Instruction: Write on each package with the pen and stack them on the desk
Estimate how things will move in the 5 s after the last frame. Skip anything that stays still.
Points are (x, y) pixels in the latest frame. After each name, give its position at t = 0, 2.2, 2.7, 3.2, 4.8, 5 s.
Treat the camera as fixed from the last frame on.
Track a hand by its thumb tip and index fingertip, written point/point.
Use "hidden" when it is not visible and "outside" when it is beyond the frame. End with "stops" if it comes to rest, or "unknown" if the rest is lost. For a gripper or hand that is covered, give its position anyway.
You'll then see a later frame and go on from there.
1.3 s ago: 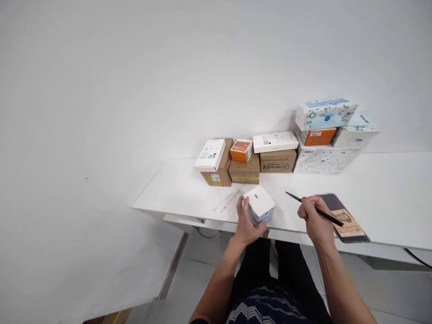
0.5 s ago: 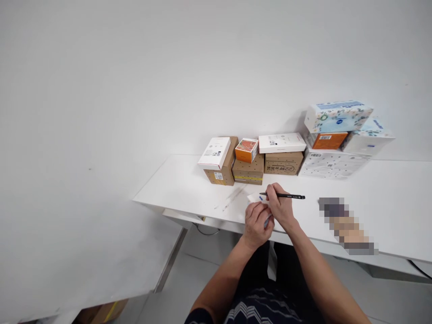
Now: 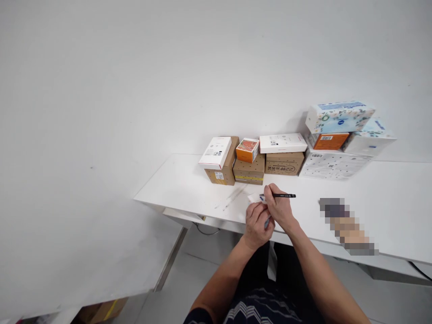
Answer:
black pen: (278, 195) (284, 206) stops
smartphone with picture case: (347, 226) (337, 224) (291, 222) (264, 217) (292, 213) (324, 212)
left hand: (270, 218)/(273, 210) (267, 216)/(270, 211) (269, 217)/(270, 209) (264, 219)/(245, 210) (271, 217)/(273, 208) (270, 216)/(273, 208)
right hand: (266, 186)/(269, 197) (337, 218)/(334, 211) (299, 213)/(280, 211) (271, 205)/(250, 205) (300, 204)/(278, 199) (334, 207)/(318, 200)

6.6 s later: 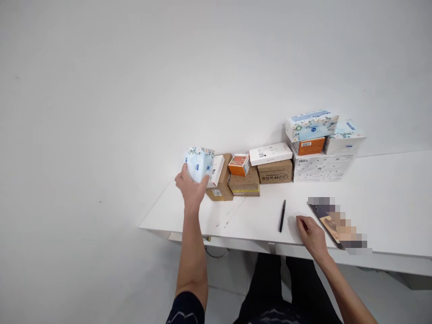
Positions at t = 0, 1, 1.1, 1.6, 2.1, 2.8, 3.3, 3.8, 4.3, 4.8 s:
black pen: (282, 216) (282, 216) (282, 216) (282, 216) (282, 216) (282, 216) (282, 216) (289, 221) (282, 218) (304, 212)
flat white product box: (271, 154) (271, 153) (271, 153) (271, 163) (272, 179) (258, 228) (258, 228) (256, 224) (252, 222) (250, 223)
left hand: (207, 178)/(186, 166) (259, 160)/(255, 156) (259, 157)/(254, 154) (270, 179)/(268, 177) (264, 194)/(260, 190) (260, 257)/(253, 243) (272, 259)/(264, 241) (248, 242)/(245, 233) (247, 245)/(238, 231) (236, 234)/(238, 234)
right hand: (298, 220)/(296, 219) (297, 220)/(295, 218) (297, 220)/(294, 218) (297, 221)/(295, 220) (298, 221)/(295, 220) (297, 222)/(295, 221) (293, 219)/(285, 209) (295, 222)/(287, 219) (290, 217)/(286, 215) (297, 211)/(301, 211)

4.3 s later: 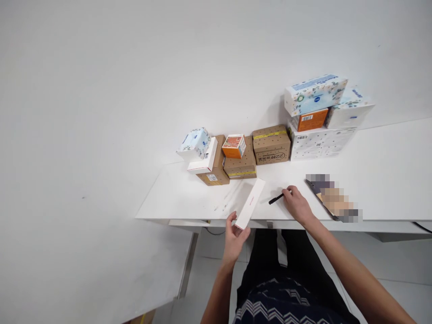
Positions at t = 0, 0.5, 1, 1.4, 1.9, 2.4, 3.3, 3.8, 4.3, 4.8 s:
black pen: (279, 197) (302, 190) (304, 193) (305, 193) (305, 193) (306, 196) (294, 195) (226, 186) (207, 191) (201, 194)
left hand: (246, 227)/(237, 213) (234, 217)/(236, 216) (236, 217)/(225, 210) (239, 209)/(230, 202) (245, 212)/(229, 201) (247, 211)/(232, 196) (251, 209)/(234, 190) (246, 201)/(241, 194) stops
right hand: (287, 196)/(283, 194) (295, 190)/(298, 190) (294, 190)/(296, 192) (294, 190)/(296, 191) (294, 189)/(296, 191) (297, 188)/(299, 191) (286, 170)/(290, 169) (246, 176)/(250, 185) (243, 181)/(246, 188) (242, 182)/(246, 188)

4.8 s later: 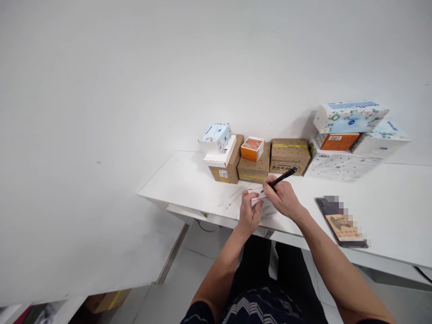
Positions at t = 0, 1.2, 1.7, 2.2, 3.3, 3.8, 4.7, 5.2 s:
black pen: (279, 180) (305, 206) stops
smartphone with picture case: (342, 221) (342, 221) (339, 217) hidden (289, 226) (286, 222) (301, 220) (351, 220)
right hand: (264, 184)/(266, 191) (296, 205)/(301, 204) (326, 215)/(343, 213) unknown

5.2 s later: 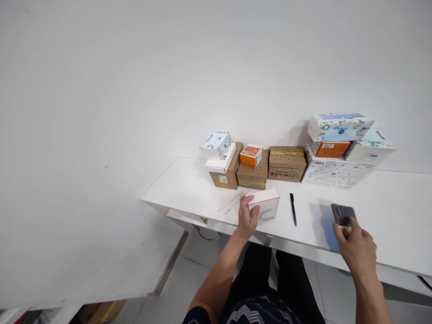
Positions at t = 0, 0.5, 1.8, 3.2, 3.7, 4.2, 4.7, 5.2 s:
smartphone with picture case: (347, 225) (345, 225) (351, 233) stops
flat white product box: (263, 206) (261, 204) (251, 147) (254, 148) stops
brown cardboard box with yellow tape: (287, 164) (287, 164) (287, 164) (293, 174) (302, 176) (280, 206) (274, 204) (270, 208)
left hand: (257, 208)/(252, 197) (258, 211)/(243, 195) (251, 212)/(255, 213) (274, 196)/(270, 188) (283, 204)/(273, 189) (246, 222)/(250, 218) (240, 206)/(244, 203) (245, 224)/(243, 218)
right hand: (335, 223)/(348, 217) (330, 223)/(341, 216) (256, 158)/(254, 161) (307, 194)/(310, 186) (314, 200)/(321, 185) (292, 238)/(297, 225) (295, 216)/(291, 207) (289, 232)/(288, 222)

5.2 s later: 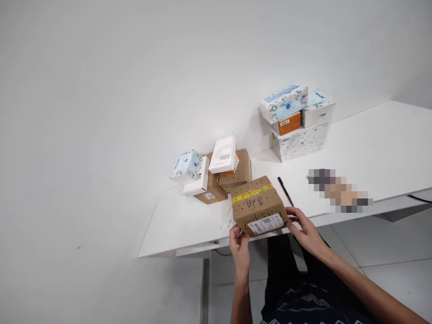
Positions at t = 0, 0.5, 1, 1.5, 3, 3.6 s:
left hand: (246, 232)/(242, 227) (232, 227)/(234, 219) (238, 232)/(232, 220) (240, 240)/(234, 230) (239, 223)/(234, 212) (246, 235)/(241, 227)
right hand: (287, 219)/(283, 210) (292, 212)/(285, 207) (288, 220)/(282, 205) (286, 229)/(281, 214) (294, 218)/(283, 214) (288, 219)/(280, 211)

